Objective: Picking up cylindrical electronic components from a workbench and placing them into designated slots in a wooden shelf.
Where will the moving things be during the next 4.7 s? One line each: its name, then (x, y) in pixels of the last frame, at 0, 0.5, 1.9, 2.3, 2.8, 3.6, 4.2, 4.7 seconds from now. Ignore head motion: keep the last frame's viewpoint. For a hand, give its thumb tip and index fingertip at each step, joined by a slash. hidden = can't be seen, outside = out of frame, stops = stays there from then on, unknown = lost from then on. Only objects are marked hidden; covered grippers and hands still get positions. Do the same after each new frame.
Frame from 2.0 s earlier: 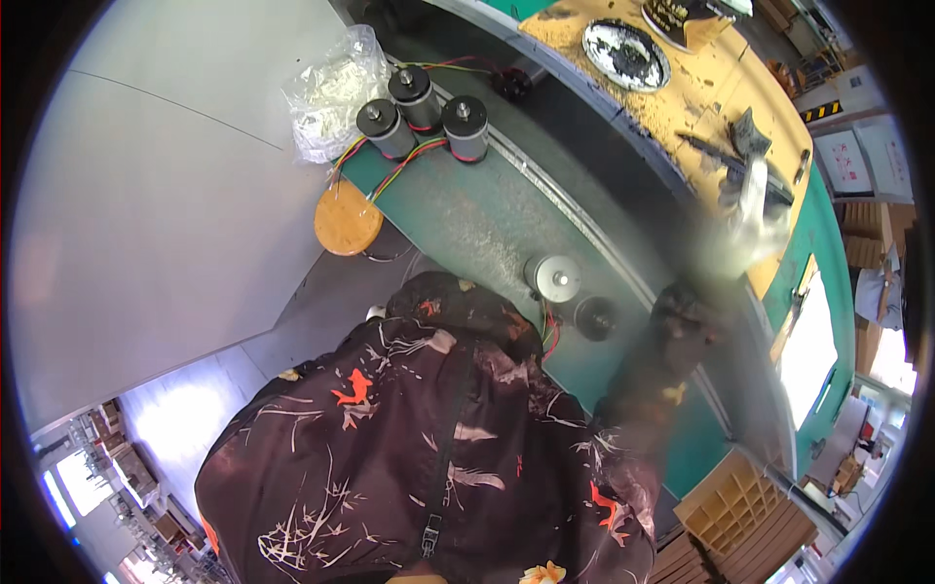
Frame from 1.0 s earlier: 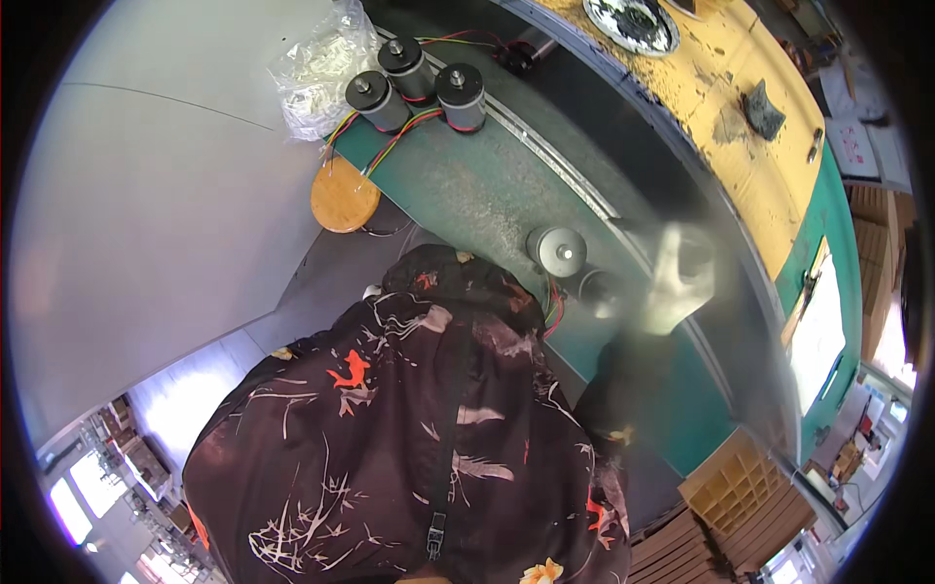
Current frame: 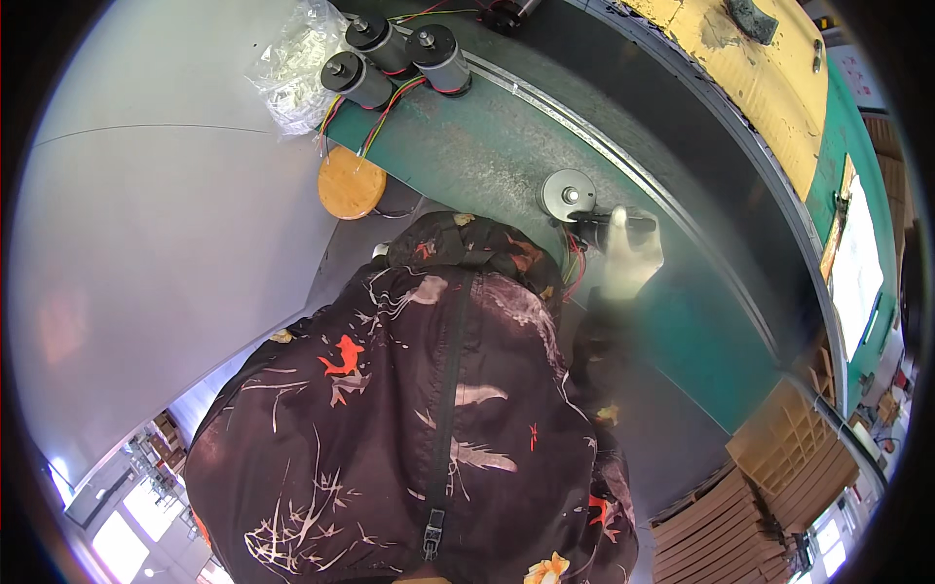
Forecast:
black applicator brush: (608, 219) (608, 220) (747, 44) (747, 44) (747, 44) (747, 44) (747, 44) hidden
gray cylindrical motor with wires: (565, 196) (565, 196) (565, 196) (565, 196) (565, 196) (484, 239) (302, 363) (256, 372)
gray cylindrical motor with wires: (438, 58) (438, 58) (438, 58) (438, 58) (438, 58) (433, 60) (416, 188) (351, 281)
left hand: (400, 240)/(394, 247) (397, 242)/(392, 249) (467, 185)/(463, 182) (426, 178)/(430, 180) (473, 177)/(475, 177) (438, 53)/(459, 61) (436, 176)/(441, 181) (361, 260)/(361, 256)
right hand: (622, 209)/(624, 218) (623, 211)/(625, 219) (696, 61)/(737, 49) (745, 124)/(753, 126) (577, 222)/(528, 211) (517, 272)/(519, 254) (296, 382)/(322, 363) (254, 383)/(270, 373)

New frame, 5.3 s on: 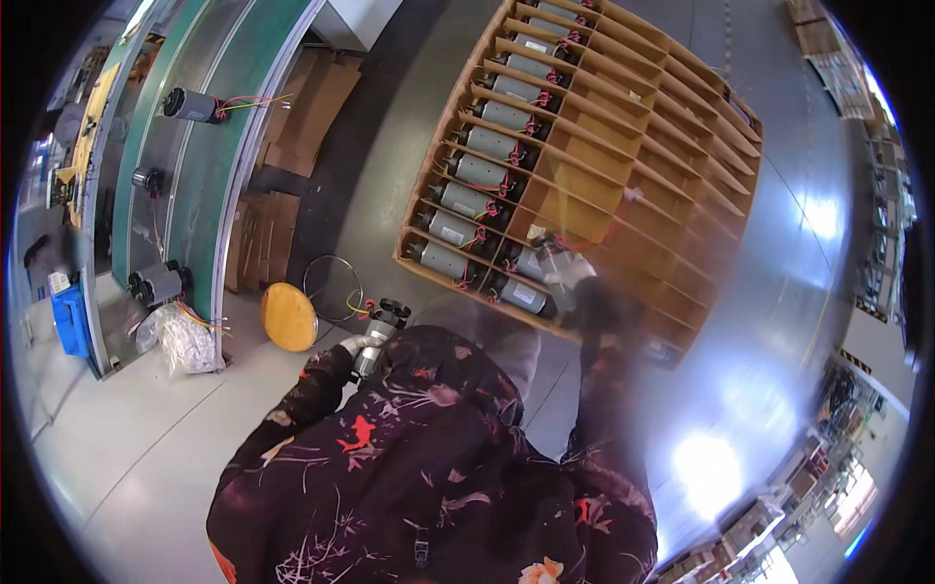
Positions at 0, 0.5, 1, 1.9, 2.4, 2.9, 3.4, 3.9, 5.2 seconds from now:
gray cylindrical motor with wires: (555, 266) (545, 233) (549, 239) (549, 239) (549, 239) (549, 239) (549, 239) (545, 239) (552, 243)
gray cylindrical motor with wires: (377, 337) (479, 324) (634, 292) (627, 275) (621, 273) (611, 276) (623, 276) stops
left hand: (375, 347)/(380, 351) (463, 342)/(457, 331) (615, 307)/(607, 284) (595, 284)/(588, 283) (583, 276)/(574, 274) (487, 325)/(475, 328) (467, 362)/(454, 362) (476, 321)/(466, 310) (524, 247)/(526, 237)
right hand: (538, 280)/(560, 259) (545, 235)/(542, 221) (611, 413)/(608, 411) (608, 308)/(617, 289) (587, 308)/(600, 285) (596, 299)/(599, 296) (575, 287)/(579, 276) (509, 251)/(522, 247) (524, 268)/(531, 263)

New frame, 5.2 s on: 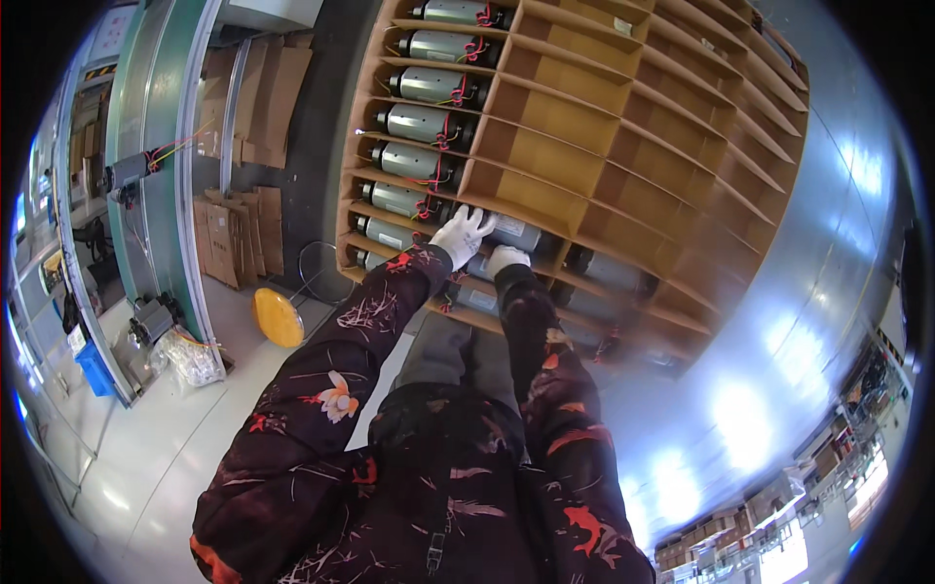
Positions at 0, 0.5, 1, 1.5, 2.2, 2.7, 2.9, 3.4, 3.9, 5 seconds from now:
black applicator brush: hidden hidden (43, 248) (43, 248) (43, 248) (43, 248) (43, 248) (43, 248) (43, 248) (48, 290)
gray cylindrical motor with wires: (126, 193) (126, 193) (126, 193) (126, 193) (126, 182) (145, 216) (149, 248) (150, 241) (116, 281) (114, 288)
left hand: (473, 241)/(478, 227) (393, 370)/(385, 356) (359, 364)/(361, 363) (255, 313)/(261, 312) (226, 302)/(237, 302) (158, 265)/(167, 263) (157, 247)/(160, 248) (153, 234)/(154, 243) (122, 266)/(116, 276) (281, 302)/(285, 298)
right hand: (486, 259)/(497, 249) (534, 324)/(544, 315) (472, 273)/(479, 273) (181, 332)/(187, 330) (132, 193)/(127, 183) (159, 241)/(158, 228) (161, 280)/(167, 266) (89, 287)/(98, 282) (44, 252)/(38, 245) (44, 297)/(44, 287)

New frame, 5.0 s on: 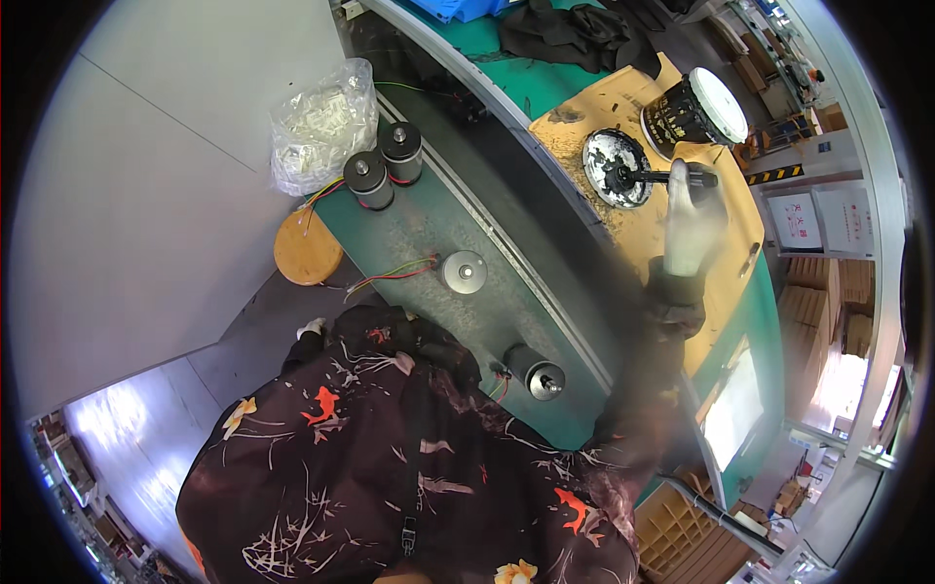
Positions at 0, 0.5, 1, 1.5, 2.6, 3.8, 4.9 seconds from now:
black applicator brush: (665, 177) (538, 226) (485, 248) (486, 249) (525, 249) (517, 258) (682, 259)
left hand: (321, 315)/(322, 322) (332, 335)/(330, 342) (333, 341)/(331, 348) (333, 343)/(331, 349) (334, 342)/(332, 347) (336, 339)/(333, 344) (423, 275)/(422, 261)
right hand: (677, 163)/(682, 175) (559, 214)/(569, 214) (489, 238)/(496, 241) (494, 236)/(503, 237) (538, 232)/(544, 234) (530, 247)/(537, 252) (511, 279)/(486, 276)

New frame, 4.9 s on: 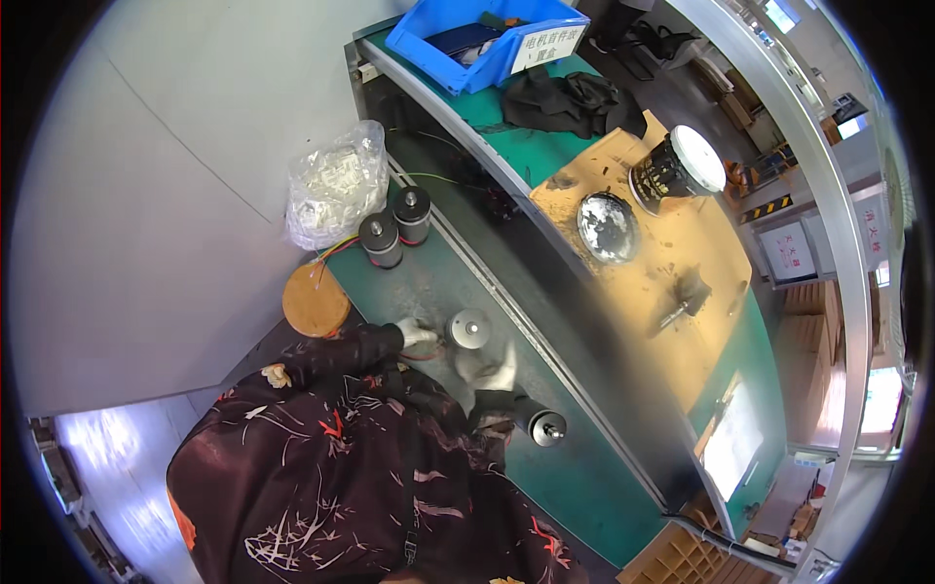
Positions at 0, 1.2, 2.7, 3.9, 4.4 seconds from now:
gray cylindrical motor with wires: (469, 331) (303, 466) (321, 532) (315, 538) (315, 538)
gray cylindrical motor with wires: (380, 239) (377, 300) (230, 466) (267, 583) (276, 581)
left hand: (435, 335)/(434, 322) (415, 276)/(407, 289) (232, 427)/(236, 420) (265, 549)/(284, 550) (270, 547)/(272, 547)
right hand: (520, 342)/(496, 339) (301, 474)/(326, 463) (309, 527)/(327, 532) (220, 489)/(220, 485) (248, 528)/(252, 532)

